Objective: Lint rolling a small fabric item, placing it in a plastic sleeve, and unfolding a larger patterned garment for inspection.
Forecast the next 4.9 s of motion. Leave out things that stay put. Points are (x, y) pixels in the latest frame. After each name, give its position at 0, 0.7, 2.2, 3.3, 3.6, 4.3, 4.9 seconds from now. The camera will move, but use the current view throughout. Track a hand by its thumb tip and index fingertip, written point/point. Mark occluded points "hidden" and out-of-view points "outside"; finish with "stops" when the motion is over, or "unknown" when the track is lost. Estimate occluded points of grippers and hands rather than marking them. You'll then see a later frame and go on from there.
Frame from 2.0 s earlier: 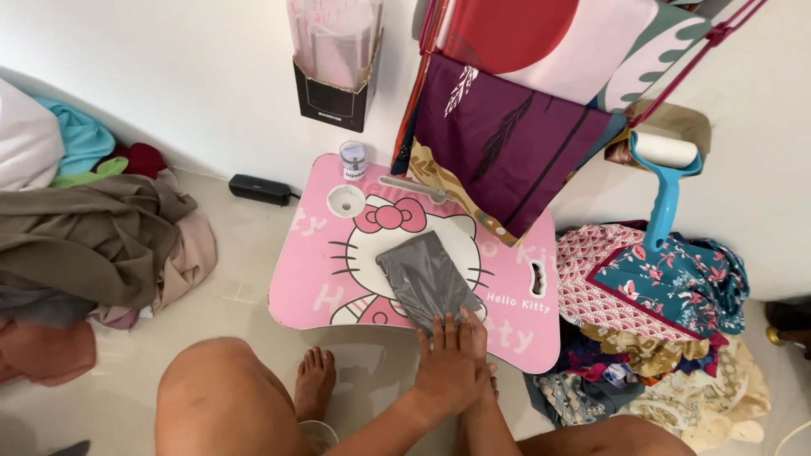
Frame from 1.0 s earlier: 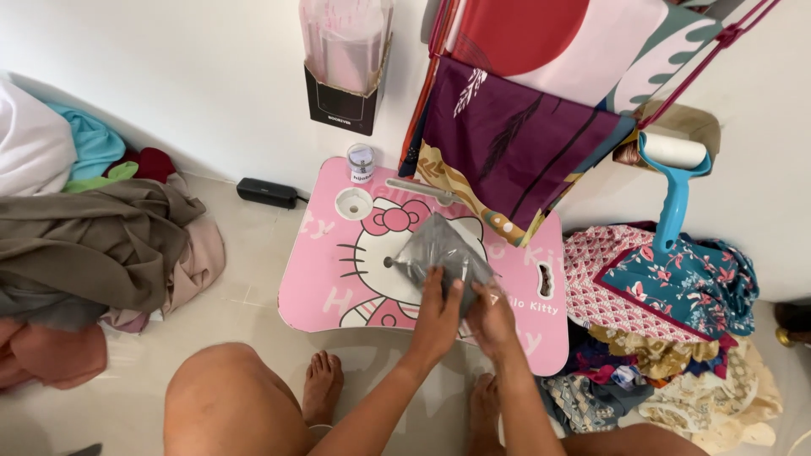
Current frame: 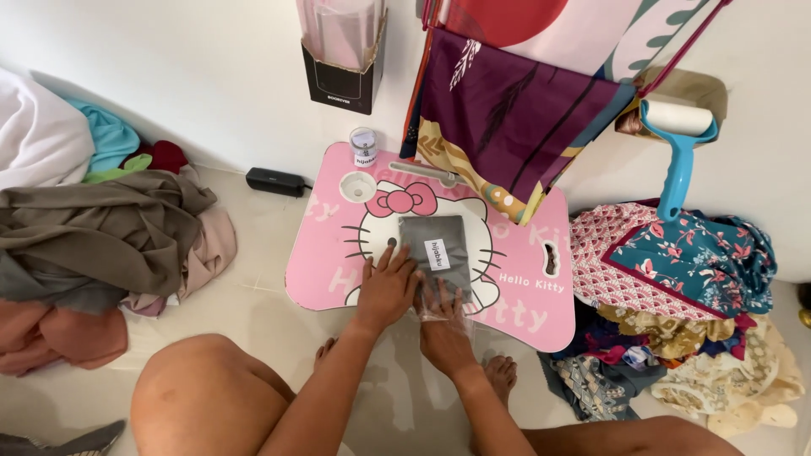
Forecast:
gray folded cloth in clear plastic sleeve: (435, 260) (436, 258) (428, 259) (443, 276) (442, 289) (455, 262) (441, 244)
left hand: (420, 274)/(414, 263) (418, 279)/(412, 257) (424, 284)/(418, 268) (440, 292)/(426, 263) (417, 273)/(391, 255) (431, 229)/(421, 215) (417, 314)/(417, 277)
right hand: (428, 321)/(411, 287) (422, 338)/(443, 297) (441, 308)/(445, 287) (453, 290)/(467, 275) (462, 268)/(478, 260) (481, 232)/(486, 223) (484, 311)/(482, 296)

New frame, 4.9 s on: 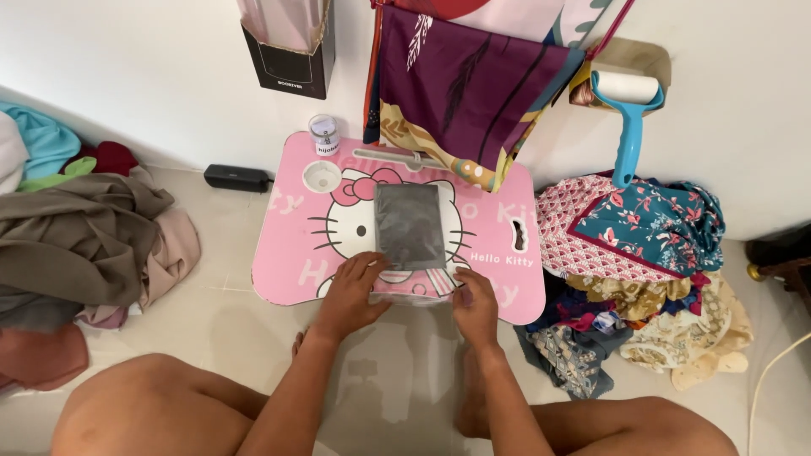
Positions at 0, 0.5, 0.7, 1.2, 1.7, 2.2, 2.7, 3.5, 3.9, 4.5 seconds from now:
left hand: (390, 301)/(387, 264) (368, 301)/(380, 276) (369, 290)/(376, 276) (372, 288)/(375, 285) (370, 291)/(375, 286) (371, 291)/(375, 290) (370, 288)/(371, 288) (366, 283)/(370, 283) (368, 280)/(377, 277) (379, 274)/(378, 266)
right hand: (456, 293)/(453, 278) (448, 301)/(438, 275) (442, 309)/(434, 278) (445, 297)/(438, 289) (441, 297)/(433, 292) (442, 300)/(436, 298) (444, 299)/(436, 297) (445, 288)/(451, 290) (445, 286)/(434, 283) (438, 284)/(436, 276)

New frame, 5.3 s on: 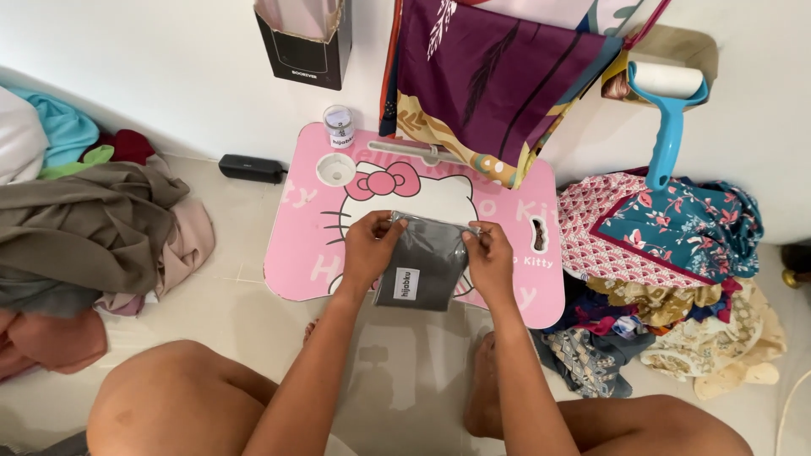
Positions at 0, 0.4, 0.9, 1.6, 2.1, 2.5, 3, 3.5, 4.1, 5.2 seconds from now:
gray folded cloth in clear plastic sleeve: (422, 263) (419, 268) (420, 264) (419, 247) (417, 244) stops
left hand: (404, 225)/(397, 219) (404, 219)/(396, 216) (412, 213)/(403, 214) (419, 206)/(407, 191) (415, 226)/(411, 203) (410, 235)/(407, 207) stops
right hand: (468, 235)/(470, 227) (458, 232)/(462, 224) (464, 235)/(465, 231) (458, 256)/(472, 257) (425, 238)/(438, 213) (411, 240)/(423, 217) stops

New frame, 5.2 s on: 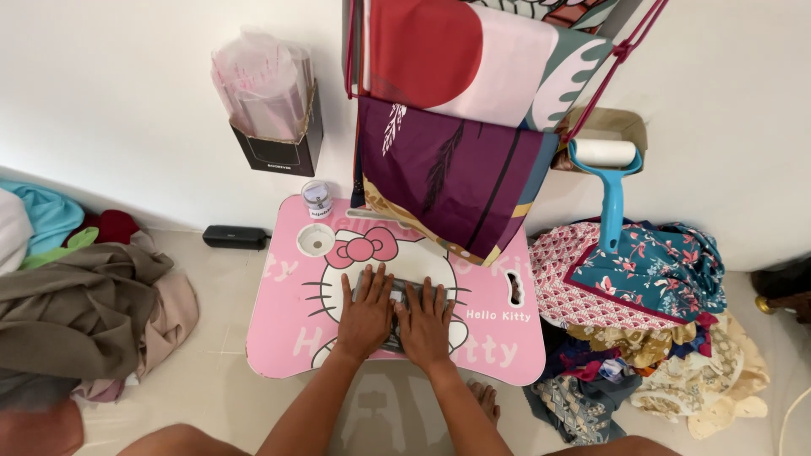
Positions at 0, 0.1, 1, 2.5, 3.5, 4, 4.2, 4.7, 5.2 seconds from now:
gray folded cloth in clear plastic sleeve: (398, 308) (400, 308) (398, 300) (414, 326) (484, 268) (538, 262) (602, 287) outside outside
left hand: (393, 300)/(393, 275) (395, 304)/(398, 276) (401, 309)/(397, 279) (424, 302)/(395, 253) (441, 185)/(436, 182) (460, 171)/(454, 191) (499, 182)/(484, 203) (726, 373)/(671, 313) outside
right hand: (397, 304)/(407, 285) (397, 301)/(408, 280) (390, 305)/(403, 282) (434, 291)/(442, 269) (514, 215)/(516, 200) (545, 231)/(550, 213) (578, 256)/(595, 226) (717, 426)/(736, 425) outside

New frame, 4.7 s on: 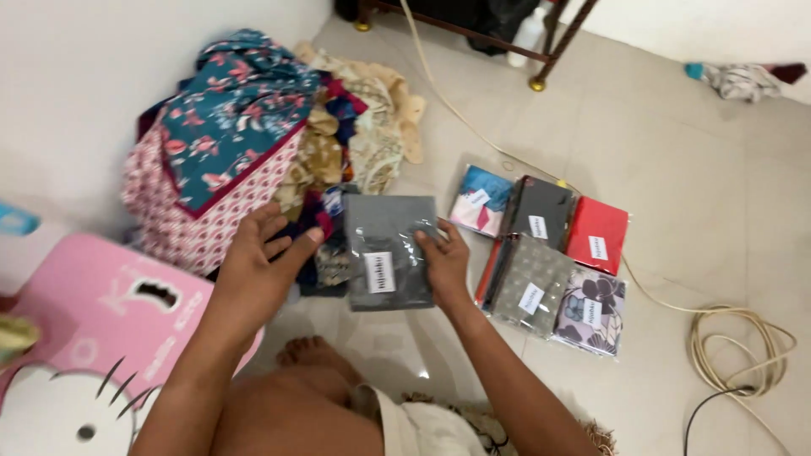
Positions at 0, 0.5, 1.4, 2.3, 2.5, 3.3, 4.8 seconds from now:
gray folded cloth in clear plastic sleeve: (390, 252) (536, 259) (528, 257) (517, 250) (517, 250) hidden hidden
teal floral scarf with pink patterned border: (222, 146) (222, 146) (222, 146) (222, 146) (222, 146) (365, 115) (228, 390)
left hand: (319, 231)/(276, 210) (475, 373)/(500, 311) (498, 394)/(502, 345) (509, 346)/(513, 292) (498, 290)/(497, 252) (388, 170)/(274, 99) outside
right hand: (419, 234)/(430, 219) (541, 267)/(548, 265) (492, 298)/(510, 267) (384, 279)/(385, 277) (354, 224)/(354, 238) (399, 139)/(387, 96) (25, 356)/outside

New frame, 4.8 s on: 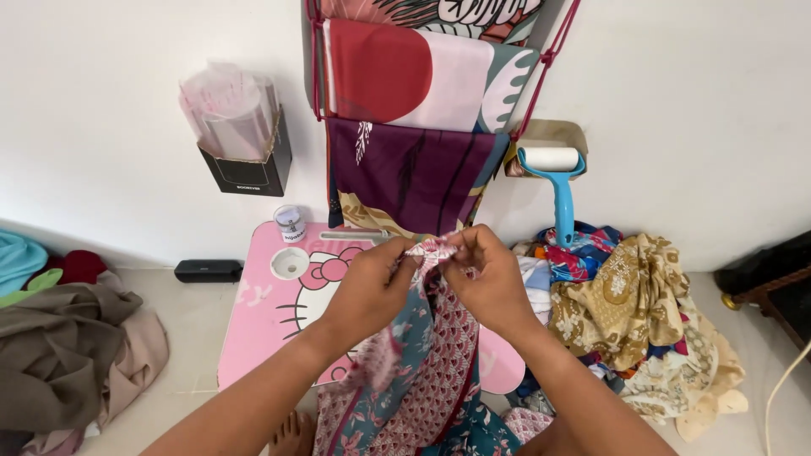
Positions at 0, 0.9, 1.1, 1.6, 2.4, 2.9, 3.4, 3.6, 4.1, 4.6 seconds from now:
teal floral scarf with pink patterned border: (408, 361) (351, 323) (351, 332) (392, 366) (413, 370) (397, 398) (401, 385) (398, 382) (391, 403) (388, 392)
left hand: (415, 260)/(425, 258) (236, 180)/(246, 182) (238, 202)/(247, 211) (412, 286)/(418, 269) (380, 326)/(367, 332) (413, 317)/(418, 323) (386, 328)/(374, 334) (372, 304)/(368, 322) (409, 284)/(422, 304) (401, 286)/(411, 284)
right hand: (444, 265)/(450, 246) (499, 274)/(499, 270) (506, 269)/(504, 265) (452, 262)/(447, 238) (528, 229)/(522, 225) (415, 342)/(403, 302) (461, 276)/(451, 262) (482, 274)/(471, 267) (409, 316)/(395, 317) (417, 312)/(423, 309)

